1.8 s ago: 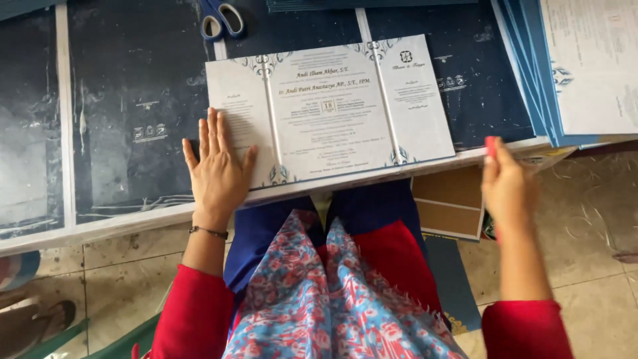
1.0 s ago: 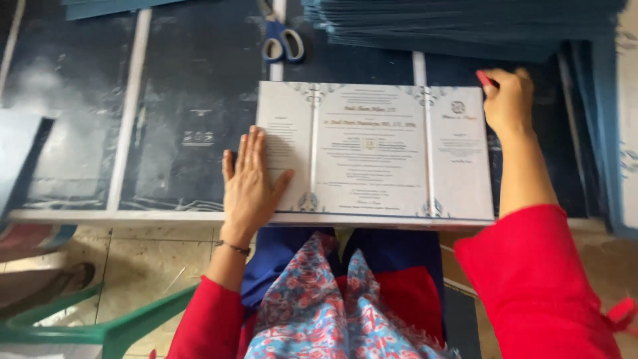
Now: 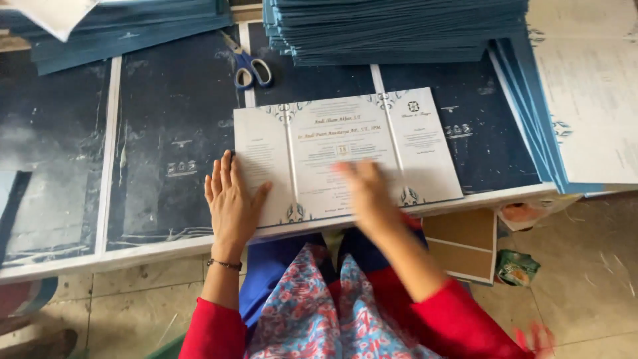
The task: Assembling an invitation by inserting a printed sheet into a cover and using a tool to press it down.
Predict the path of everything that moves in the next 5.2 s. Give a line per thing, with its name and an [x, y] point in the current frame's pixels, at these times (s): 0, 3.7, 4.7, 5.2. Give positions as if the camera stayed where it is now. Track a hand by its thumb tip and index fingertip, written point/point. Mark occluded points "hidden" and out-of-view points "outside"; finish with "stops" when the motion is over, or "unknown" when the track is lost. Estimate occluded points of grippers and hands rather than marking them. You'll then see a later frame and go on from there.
red creasing tool: [349, 172] hidden [448, 145] [428, 117]
blue cover with brown board lining: hidden [463, 58] [332, 162] [332, 162]
left hand: [270, 185]/[236, 161] [193, 91]/[248, 88] [284, 189]/[257, 149] [321, 198]/[285, 154]
right hand: [336, 178]/[342, 176] [487, 167]/[508, 159] [407, 123]/[417, 128] [387, 106]/[387, 104]

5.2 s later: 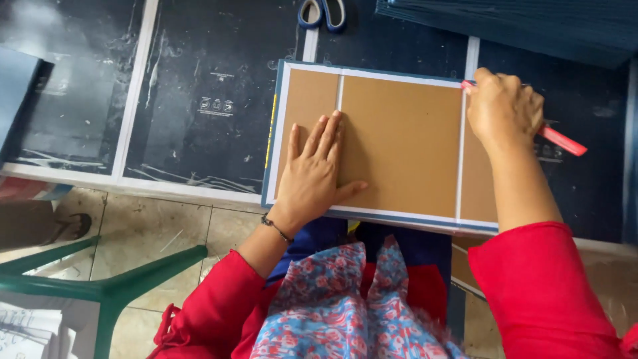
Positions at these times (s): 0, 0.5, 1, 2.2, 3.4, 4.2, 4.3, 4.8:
red creasing tool: [525, 122] [534, 264] [522, 261] [407, 158] [463, 207] outside outside outside
blue cover with brown board lining: [399, 148] [399, 148] [399, 148] [399, 148] [399, 148] [432, 62] [452, 31] [471, 2]
printed white invitation sheet: hidden hidden hidden [137, 59] [113, 7] outside outside outside
left hand: [367, 184]/[341, 121] [365, 184]/[339, 123] [364, 190]/[339, 129] [324, 223]/[326, 167] outside outside outside outside
right hand: [477, 92]/[478, 90] [468, 221]/[494, 242] [461, 218]/[473, 226] [354, 128]/[373, 138] [437, 221]/[448, 195] [598, 75]/[621, 84] [611, 14]/outside outside

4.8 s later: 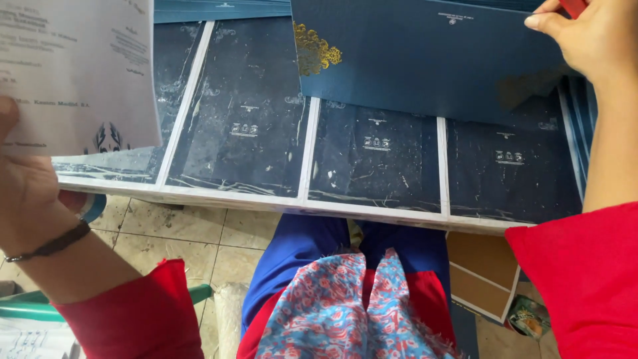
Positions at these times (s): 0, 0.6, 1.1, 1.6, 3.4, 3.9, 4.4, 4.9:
red creasing tool: [578, 8] [460, 232] [450, 239] [400, 232] hidden hidden hidden [533, 216]
blue cover with brown board lining: [434, 55] [395, 162] [310, 112] stops
printed white invitation sheet: [75, 70] [176, 85] [359, 105] [386, 120] [393, 139] [387, 143] [404, 146] [395, 150]
left hand: [22, 101]/outside [131, 135]/[106, 118] [301, 161]/[291, 150] [332, 182]/[324, 172] [282, 173]/[278, 174] [293, 180]/[286, 183] stops
right hand: [528, 14]/[544, 22] [452, 222]/[453, 219] [421, 217]/[419, 209] [379, 204]/[383, 198] unknown

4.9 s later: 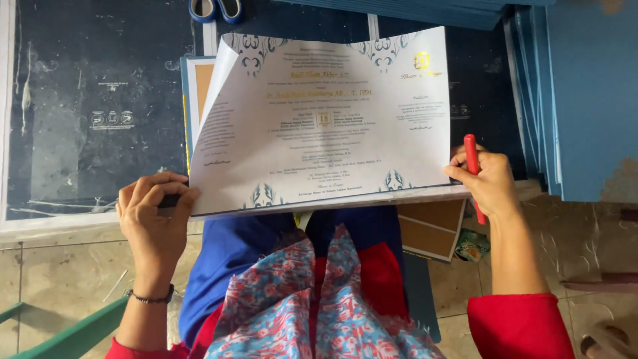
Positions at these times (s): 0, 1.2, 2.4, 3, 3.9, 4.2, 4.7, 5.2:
red creasing tool: [476, 179] hidden [471, 178] [466, 177] [494, 234] [429, 242] [400, 197] [389, 138]
printed white invitation sheet: [324, 125] [339, 127] [322, 125] [319, 132] [328, 132] [323, 128] stops
left hand: [192, 189]/[187, 194] [195, 185]/[185, 193] [414, 187]/[407, 129] [368, 179]/[344, 113] [384, 185]/[385, 125] [386, 179]/[391, 138] [337, 164]/[316, 112] [337, 164]/[314, 111]
right hand: [445, 171]/[453, 166] [451, 156]/[453, 156] [440, 169]/[449, 153] [443, 162]/[444, 157] [491, 196]/[499, 179] [410, 205]/[416, 180] [387, 159]/[387, 140] [376, 98]/[376, 85]

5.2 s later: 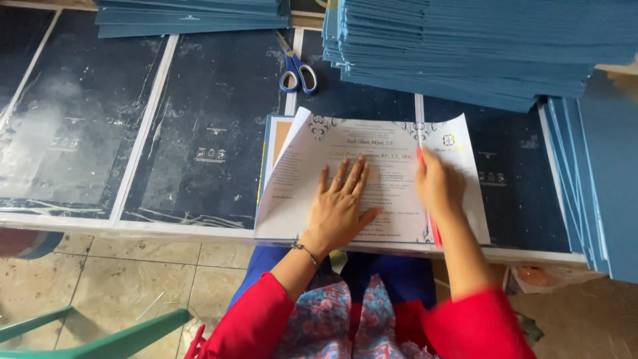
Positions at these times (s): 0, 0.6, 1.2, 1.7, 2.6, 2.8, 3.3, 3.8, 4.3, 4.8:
red creasing tool: [430, 197] [427, 172] [439, 295] [437, 289] [429, 218] [424, 184] [433, 240] [357, 257] [365, 268] [321, 293]
printed white invitation sheet: [373, 179] [373, 179] [373, 179] [373, 179] [373, 179] [373, 179] [373, 179] [369, 186] [375, 194] [363, 187]
left hand: [382, 213]/[367, 167] [380, 211]/[366, 166] [380, 211]/[368, 167] [380, 212]/[367, 167] [383, 216]/[366, 171] [380, 214]/[365, 169] [372, 216]/[357, 170] [273, 216]/[254, 205] [326, 197]/[321, 197] [260, 213]/[258, 218]
right hand: [420, 162]/[420, 152] [418, 138]/[417, 131] [431, 250]/[433, 233] [429, 257]/[434, 238] [421, 181]/[418, 168] [418, 133]/[417, 120] [426, 206]/[426, 189] [346, 222]/[345, 199] [356, 224]/[356, 205] [316, 247]/[317, 232]

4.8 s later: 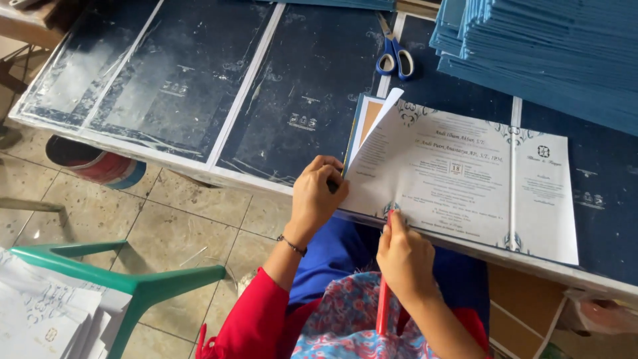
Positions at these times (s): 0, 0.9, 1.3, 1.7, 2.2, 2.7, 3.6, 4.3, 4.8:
red creasing tool: [387, 273] [402, 214] [403, 200] [388, 257] [387, 267] [399, 163] [472, 210] [618, 293] [600, 200]
left hand: [343, 184]/[340, 189] [348, 185]/[338, 185] [348, 186]/[338, 184] [342, 183]/[338, 186] [342, 181]/[337, 186] [345, 182]/[338, 181] [344, 179]/[342, 183] [306, 146]/[294, 133] [299, 150]/[293, 139]
right hand: [388, 228]/[392, 215] [398, 174]/[401, 164] [402, 158]/[405, 157] [392, 213]/[397, 198] [389, 223]/[395, 205] [402, 129]/[407, 120] [470, 185]/[464, 205] [578, 272]/[569, 250] [563, 176]/[555, 172]

